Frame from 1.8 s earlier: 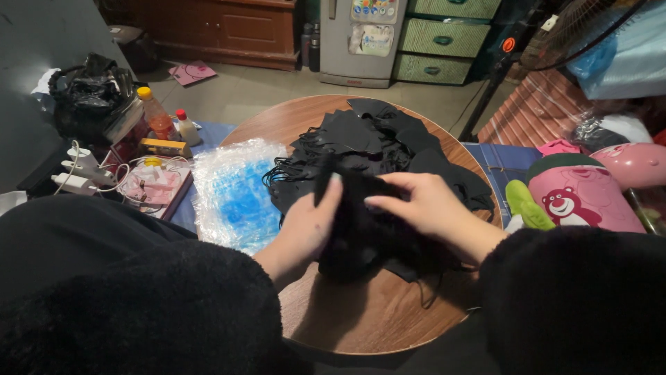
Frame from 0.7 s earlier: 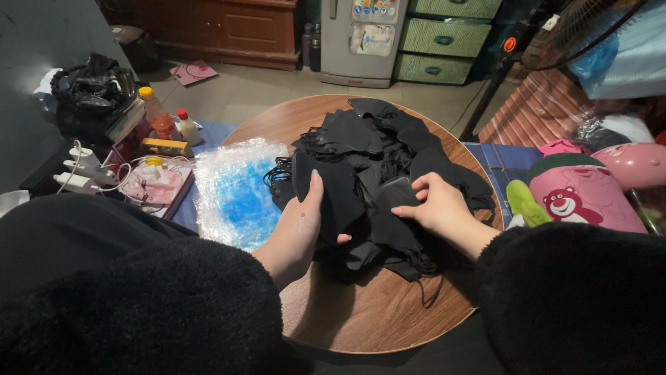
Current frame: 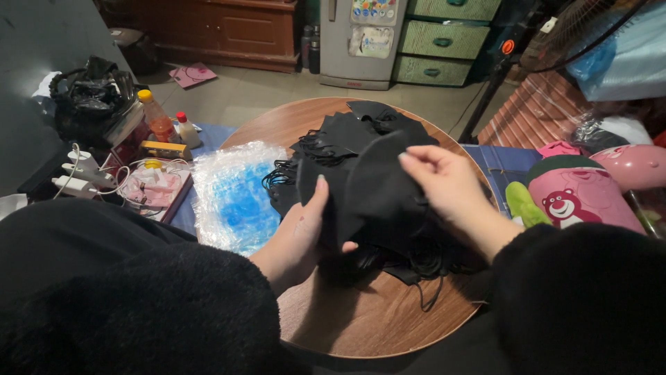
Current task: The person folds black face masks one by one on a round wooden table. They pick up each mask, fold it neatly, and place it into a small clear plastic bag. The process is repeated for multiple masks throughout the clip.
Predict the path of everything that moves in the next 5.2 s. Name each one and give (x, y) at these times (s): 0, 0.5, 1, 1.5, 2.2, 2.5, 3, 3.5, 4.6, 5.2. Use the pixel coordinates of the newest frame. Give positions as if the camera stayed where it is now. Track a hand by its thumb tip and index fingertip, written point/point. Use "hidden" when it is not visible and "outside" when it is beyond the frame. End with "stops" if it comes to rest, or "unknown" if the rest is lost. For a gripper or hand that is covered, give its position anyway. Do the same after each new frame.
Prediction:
stack of black face masks: (325, 200) (351, 216) (352, 220) (359, 202) (358, 202) (358, 203) (357, 203) (352, 200) (334, 201) (329, 202)
black face mask: (383, 190) (364, 213) hidden hidden hidden hidden hidden hidden hidden hidden
black face mask: hidden hidden hidden hidden hidden hidden hidden hidden (392, 220) (378, 192)
left hand: (328, 166)/(335, 196) (370, 190)/(366, 214) (372, 207)/(370, 228) (347, 225)/(350, 221) (348, 231)/(355, 220) (349, 228)/(355, 218) (349, 228)/(356, 218) (357, 214)/(357, 219) (324, 179)/(331, 202) (344, 174)/(344, 201)
right hand: (409, 160)/(412, 151) (370, 190)/(367, 179) (368, 192)/(362, 183) (340, 201)/(352, 168) (341, 207)/(348, 174) (342, 207)/(348, 175) (341, 207)/(348, 175) (349, 196)/(353, 166) (389, 224)/(412, 212) (401, 167)/(407, 156)

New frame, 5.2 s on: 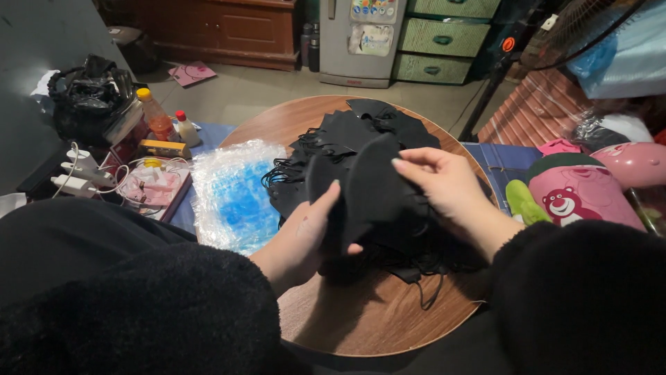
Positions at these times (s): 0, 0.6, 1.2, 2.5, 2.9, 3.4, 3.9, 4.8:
stack of black face masks: (329, 200) (350, 208) (351, 209) (332, 199) (335, 198) (333, 198) (335, 202) (353, 214)
black face mask: (379, 190) (362, 206) hidden hidden hidden hidden hidden hidden
black face mask: hidden hidden hidden (400, 214) (400, 211) (425, 173) (374, 201) (363, 214)
left hand: (344, 171)/(344, 199) (379, 192)/(374, 209) (374, 203)/(370, 223) (324, 174)/(333, 199) (324, 176)/(332, 202) (326, 176)/(335, 202) (361, 177)/(363, 204) (371, 200)/(371, 227)
right hand: (402, 165)/(407, 153) (370, 186)/(371, 172) (366, 185)/(371, 164) (391, 209)/(408, 190) (394, 223)/(417, 198) (453, 136)/(462, 138) (379, 182)/(385, 164) (362, 193)/(363, 174)

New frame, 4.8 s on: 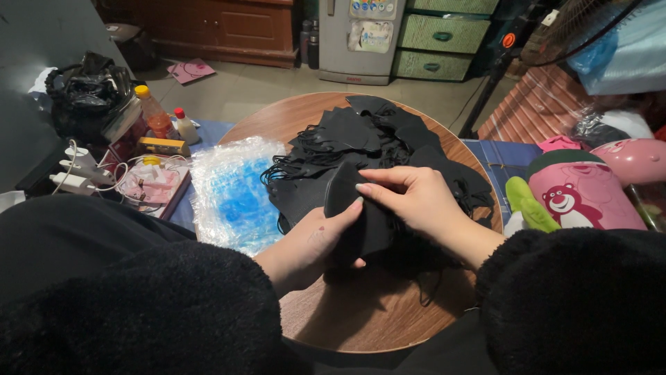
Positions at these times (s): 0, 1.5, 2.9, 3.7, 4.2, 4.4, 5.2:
stack of black face masks: (352, 213) (331, 196) (335, 199) (332, 200) (345, 202) stops
black face mask: (439, 167) (439, 167) (436, 176) (436, 158) (359, 199) (357, 202) hidden
left hand: (369, 199)/(370, 225) (321, 168)/(330, 195) (324, 173)/(331, 200) (329, 172)/(340, 197) (364, 177)/(365, 201) (366, 181)/(365, 201) (366, 198)/(359, 220)
right hand: (361, 192)/(362, 172) (391, 203)/(394, 184) (424, 178)/(445, 156) (451, 130)/(458, 131) (366, 185)/(366, 159) (364, 188)/(361, 164) (360, 177)/(359, 158)

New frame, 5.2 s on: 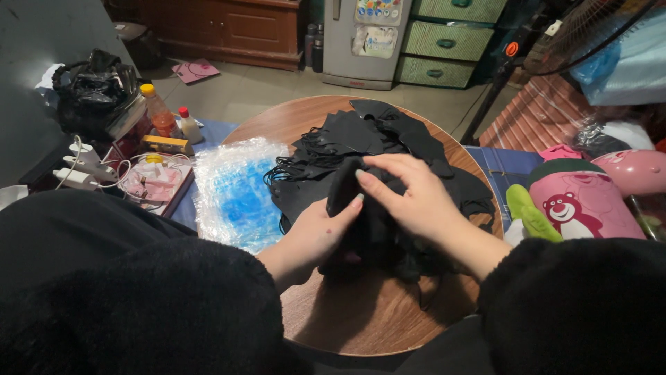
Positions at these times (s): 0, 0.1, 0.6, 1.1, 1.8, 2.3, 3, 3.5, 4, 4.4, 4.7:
left hand: (369, 201)/(361, 223) (361, 208)/(356, 216) (354, 213)/(352, 212) (353, 216)/(353, 214) (354, 215)/(353, 214) (356, 214)/(353, 214) (356, 212)/(353, 213) (344, 220)/(348, 203) stops
right hand: (365, 181)/(364, 161) (348, 184)/(361, 155) (339, 193)/(349, 162) (341, 196)/(349, 163) (340, 198)/(348, 164) (338, 197)/(348, 164) (339, 198)/(348, 164) (343, 200)/(351, 163) (345, 200)/(352, 164) stops

